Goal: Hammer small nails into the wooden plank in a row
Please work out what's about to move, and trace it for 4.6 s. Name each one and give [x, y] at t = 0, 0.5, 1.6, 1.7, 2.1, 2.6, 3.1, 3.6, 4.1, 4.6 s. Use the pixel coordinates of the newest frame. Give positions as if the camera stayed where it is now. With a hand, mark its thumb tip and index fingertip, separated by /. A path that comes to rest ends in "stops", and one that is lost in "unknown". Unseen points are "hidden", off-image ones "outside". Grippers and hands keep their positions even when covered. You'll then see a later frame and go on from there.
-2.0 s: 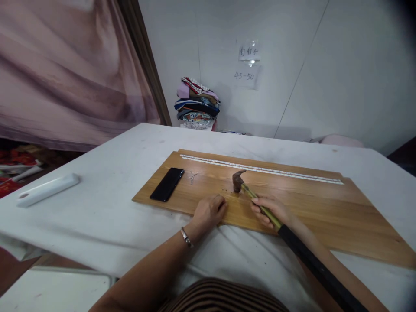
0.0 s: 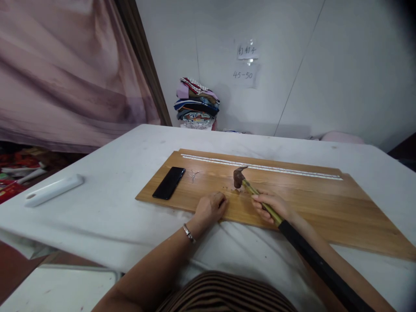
right hand: [251, 197]/[258, 203] [251, 198]/[256, 202] [250, 199]/[253, 200] [251, 198]/[252, 200] [250, 199]/[253, 199] [250, 199]/[251, 200] [250, 199]/[253, 200] [250, 198]/[250, 199] [249, 198]/[253, 200] [249, 199]/[255, 205]

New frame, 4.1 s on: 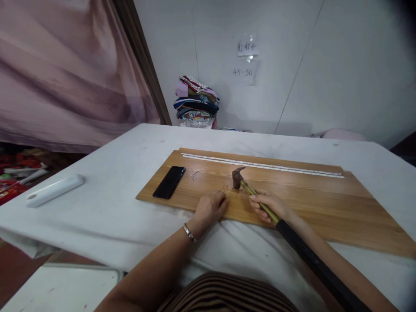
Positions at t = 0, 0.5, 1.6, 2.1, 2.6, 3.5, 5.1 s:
left hand: [226, 201]/[224, 205] [226, 202]/[225, 205] [226, 201]/[224, 204] [226, 200]/[224, 205] [226, 200]/[224, 205] [226, 200]/[224, 204] [189, 169]/[190, 172]

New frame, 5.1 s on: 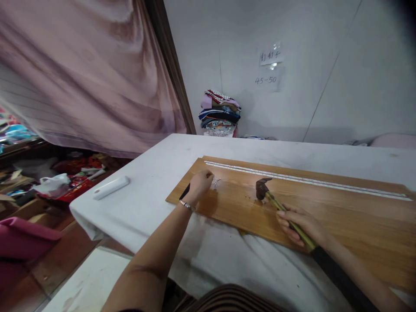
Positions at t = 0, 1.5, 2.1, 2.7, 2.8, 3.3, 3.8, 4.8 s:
right hand: [276, 211]/[283, 220] [277, 214]/[270, 206] [279, 211]/[280, 213] stops

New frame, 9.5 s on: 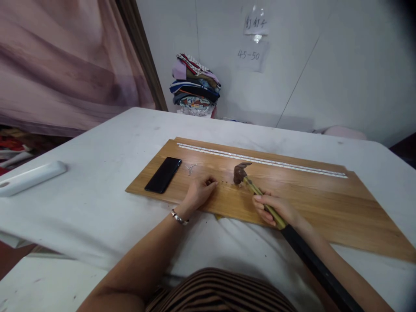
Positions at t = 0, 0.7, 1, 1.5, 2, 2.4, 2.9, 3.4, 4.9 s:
claw hammer with yellow and black handle: [285, 227] [283, 227] [285, 227] [285, 228] [287, 228] [286, 228] [284, 228] [284, 228] [303, 230]
small metal nail: [217, 183] [217, 183] [217, 184] [218, 184] [219, 183] [220, 182] [219, 182] [220, 182] [246, 183]
left hand: [216, 183]/[216, 185] [216, 183]/[216, 185] [216, 183]/[216, 185] [215, 183]/[216, 185] [215, 184]/[216, 185] [215, 184]/[216, 185] [216, 184]/[217, 185] [215, 185]/[216, 186] [242, 183]/[243, 184]
right hand: [254, 197]/[258, 200] [252, 198]/[257, 201] [253, 197]/[259, 201] [253, 198]/[254, 198] [255, 197]/[257, 198] [254, 196]/[258, 199] [253, 198]/[256, 200] [253, 198]/[257, 200] [268, 192]/[275, 198]

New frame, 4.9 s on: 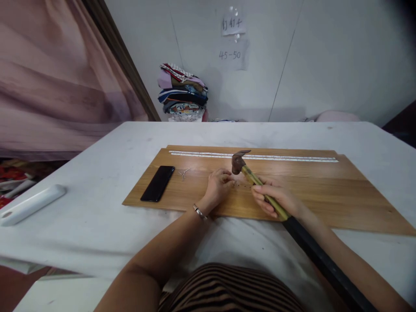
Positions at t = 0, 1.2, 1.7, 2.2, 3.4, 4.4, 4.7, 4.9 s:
left hand: [234, 181]/[235, 183] [235, 183]/[237, 183] [235, 184]/[237, 186] [214, 184]/[215, 183] [206, 187]/[207, 186] stops
right hand: [253, 188]/[261, 193] [250, 188]/[258, 193] [249, 190]/[255, 194] [251, 193]/[257, 199] stops

